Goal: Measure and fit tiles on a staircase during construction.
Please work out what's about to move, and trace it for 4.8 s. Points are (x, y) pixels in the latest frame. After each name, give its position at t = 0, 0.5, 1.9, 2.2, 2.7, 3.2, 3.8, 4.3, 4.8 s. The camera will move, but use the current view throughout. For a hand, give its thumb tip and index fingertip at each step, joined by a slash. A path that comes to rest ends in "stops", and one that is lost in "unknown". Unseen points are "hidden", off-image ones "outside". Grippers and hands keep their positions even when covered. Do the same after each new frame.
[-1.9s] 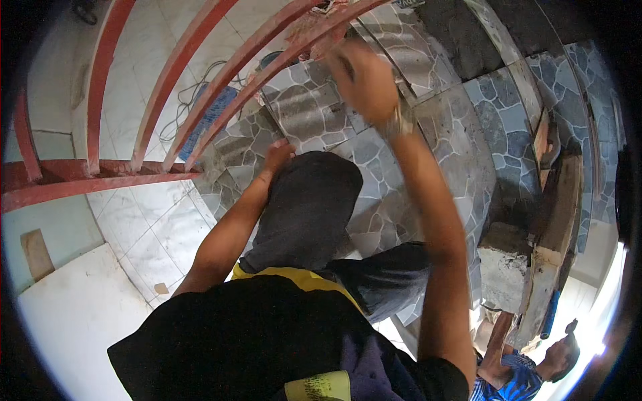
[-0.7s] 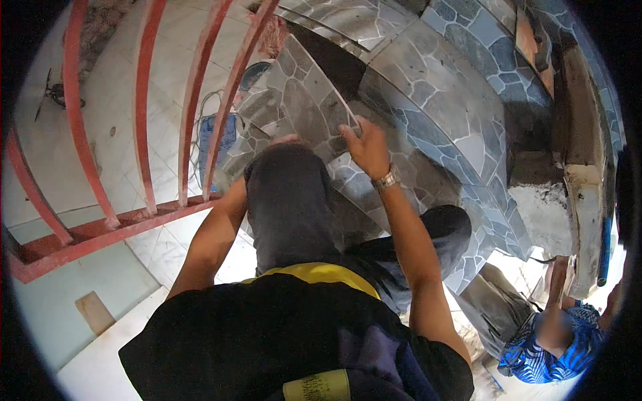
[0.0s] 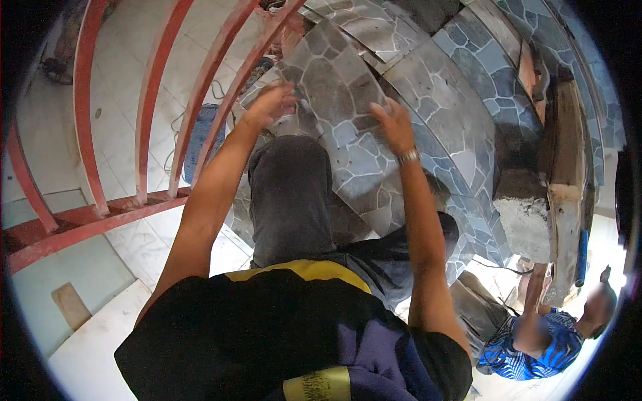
gray-blue stone-pattern tile: (329, 80) (387, 72) (349, 110) (336, 97) (318, 74) (326, 80) (323, 63) (328, 61) (332, 60)
left hand: (292, 83)/(289, 80) (338, 56)/(347, 52) (359, 91)/(363, 81) (362, 95)/(363, 89) (346, 84)/(348, 79) (347, 70)/(351, 47) (296, 35)/(280, 19) (301, 30)/(283, 11) (303, 28)/(292, 25)
right hand: (370, 105)/(374, 103) (405, 128)/(402, 118) (385, 163)/(387, 165) (385, 173)/(384, 179) (379, 156)/(381, 161) (369, 87)/(373, 82) (374, 82)/(382, 78) (380, 81)/(395, 62) (379, 80)/(389, 60)

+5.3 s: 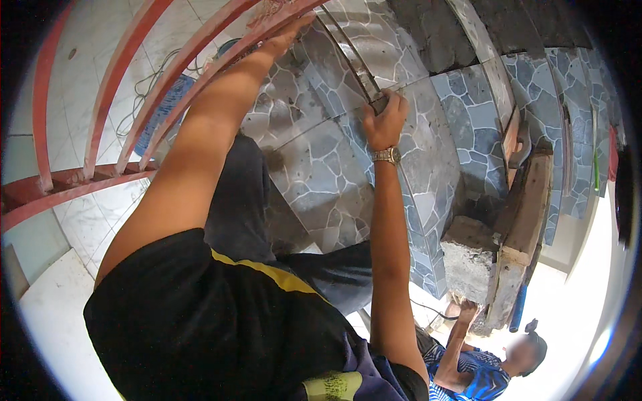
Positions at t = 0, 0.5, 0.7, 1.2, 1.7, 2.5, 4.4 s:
gray-blue stone-pattern tile: (330, 68) (331, 69) (334, 71) (336, 73) (334, 76) (333, 75) (303, 55)
left hand: (313, 17)/(304, 7) (318, 10)/(311, 1) (326, 5)/outside (322, 7)/(314, 3) (295, 37)/(293, 30) (280, 22)/(292, 25) (230, 17)/(238, 12)
right hand: (369, 105)/(385, 87) (367, 104)/(386, 85) (370, 104)/(386, 85) (371, 106)/(390, 89) (367, 107)/(386, 88) (366, 103)/(384, 87) (349, 91)/(365, 67)

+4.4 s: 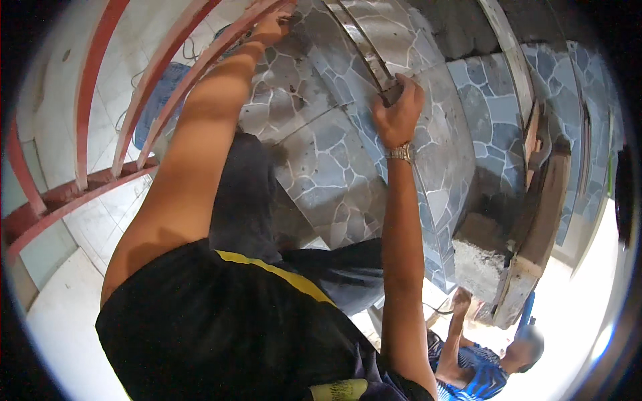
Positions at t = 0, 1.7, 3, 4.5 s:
gray-blue stone-pattern tile: (341, 58) (368, 76) stops
left hand: (273, 15)/(280, 11) (356, 6)/outside (348, 7)/outside (350, 18)/(344, 6)
right hand: (382, 96)/(400, 73) (403, 114)/(423, 95) stops

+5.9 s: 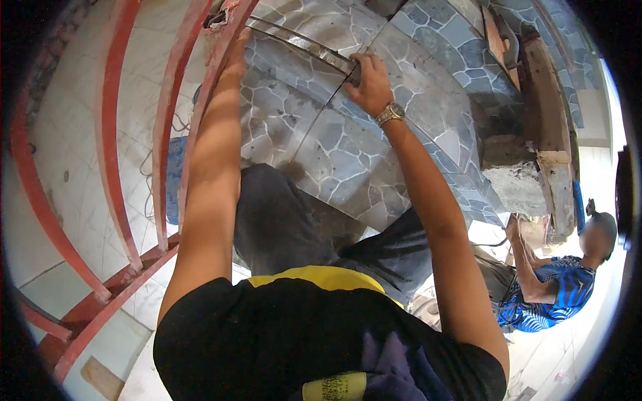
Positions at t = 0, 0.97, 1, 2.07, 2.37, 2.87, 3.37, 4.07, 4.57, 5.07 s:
gray-blue stone-pattern tile: (296, 63) (290, 68) (290, 65) (271, 63) (289, 66) (302, 59) (314, 67) (296, 66) (303, 69) (290, 78)
left hand: (248, 32)/(234, 23) (247, 30)/(235, 24) (247, 30)/(236, 26) (216, 52)/(214, 48) (241, 60)/(239, 62) (273, 61)/(271, 61) (281, 40)/(271, 51) (284, 54)/(285, 65) (282, 59)/(284, 70) (206, 137)/(206, 127)
right hand: (348, 81)/(355, 55) (349, 78)/(354, 55) (349, 76)/(354, 54) (334, 70)/(343, 52) (347, 76)/(354, 60) (352, 66)/(357, 58) (359, 69)/(365, 62) (341, 78)/(348, 56) (343, 76)/(350, 57) (341, 72)/(340, 61)

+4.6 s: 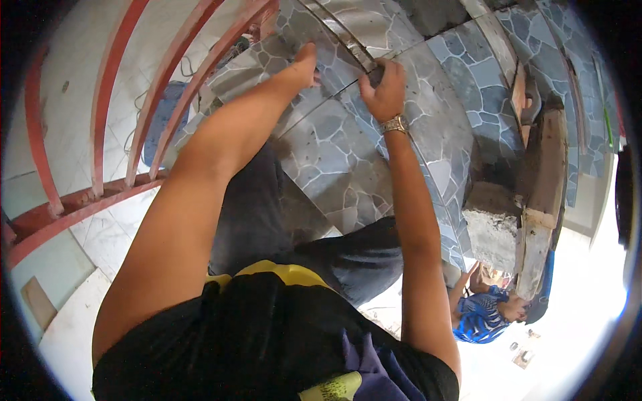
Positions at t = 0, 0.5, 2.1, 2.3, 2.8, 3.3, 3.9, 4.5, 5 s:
left hand: (312, 38)/(310, 49) (210, 78)/(215, 70) (188, 337)/(191, 335) (161, 333)/(163, 337) (104, 303)/(102, 305) (54, 219)/(53, 215) (45, 126)/(49, 126) (101, 35)/(105, 39) (147, 40)/(165, 29)
right hand: (364, 73)/(378, 58) (363, 69)/(366, 58) (213, 222)/(221, 213) (200, 250)/(204, 243) (170, 234)/(175, 233) (142, 217)/(143, 220) (100, 194)/(106, 200) (151, 107)/(156, 109) (211, 54)/(212, 57)

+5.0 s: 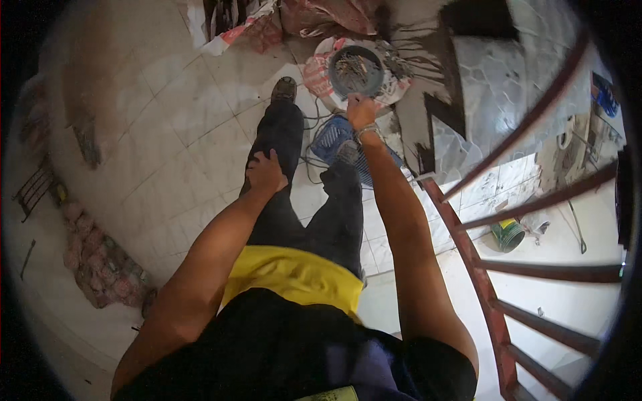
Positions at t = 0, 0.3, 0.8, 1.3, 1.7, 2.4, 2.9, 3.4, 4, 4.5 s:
gray-blue stone-pattern tile: (519, 38) (519, 38) (519, 38) (519, 38) (519, 38) (519, 38) (519, 38) (519, 38) outside outside
short yellow pencil: hidden hidden hidden (364, 69) (368, 76) (379, 97) (340, 159) (374, 238) (384, 130) (433, 96)
left hand: (285, 177)/(269, 150) (267, 177)/(261, 155) (259, 166)/(255, 149) (256, 167)/(251, 149) (254, 164)/(249, 147) (245, 160)/(243, 141) (227, 108)/(233, 96) (581, 55)/(585, 69) (546, 41)/(560, 39) outside/(549, 8)
right hand: (349, 96)/(349, 95) (343, 81)/(346, 74) (347, 77)/(352, 69) (339, 71)/(344, 68) (366, 71)/(357, 71) (388, 99)/(380, 94) (334, 157)/(332, 156) (381, 228)/(375, 212) (391, 124)/(386, 115) (449, 76)/(443, 68)

